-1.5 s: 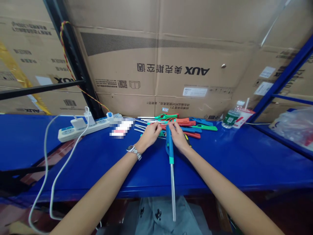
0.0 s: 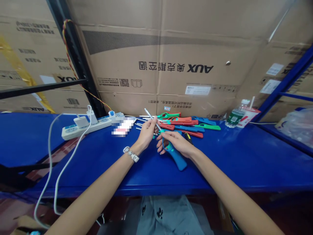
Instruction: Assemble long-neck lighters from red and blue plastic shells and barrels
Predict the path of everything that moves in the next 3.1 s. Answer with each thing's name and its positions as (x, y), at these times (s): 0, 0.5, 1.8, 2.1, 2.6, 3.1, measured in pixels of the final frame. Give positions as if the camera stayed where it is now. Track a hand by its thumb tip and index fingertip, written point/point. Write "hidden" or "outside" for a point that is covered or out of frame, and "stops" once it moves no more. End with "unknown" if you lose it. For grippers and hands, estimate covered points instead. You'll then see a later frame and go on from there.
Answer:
blue long-neck lighter: (169, 145) (170, 147) (170, 150) (170, 150) (178, 141) (170, 132)
small teal plastic collar: (162, 133) hidden (148, 115) (147, 114) (150, 127) hidden
left hand: (159, 115)/(160, 125) (163, 117)/(162, 128) (149, 111)/(146, 119) (148, 110)/(146, 116) (154, 129)/(153, 129) (168, 127)/(167, 127)
right hand: (159, 132)/(159, 140) (158, 128)/(159, 136) (159, 132)/(161, 141) (159, 132)/(161, 141) (169, 124)/(169, 131) (161, 125)/(158, 123)

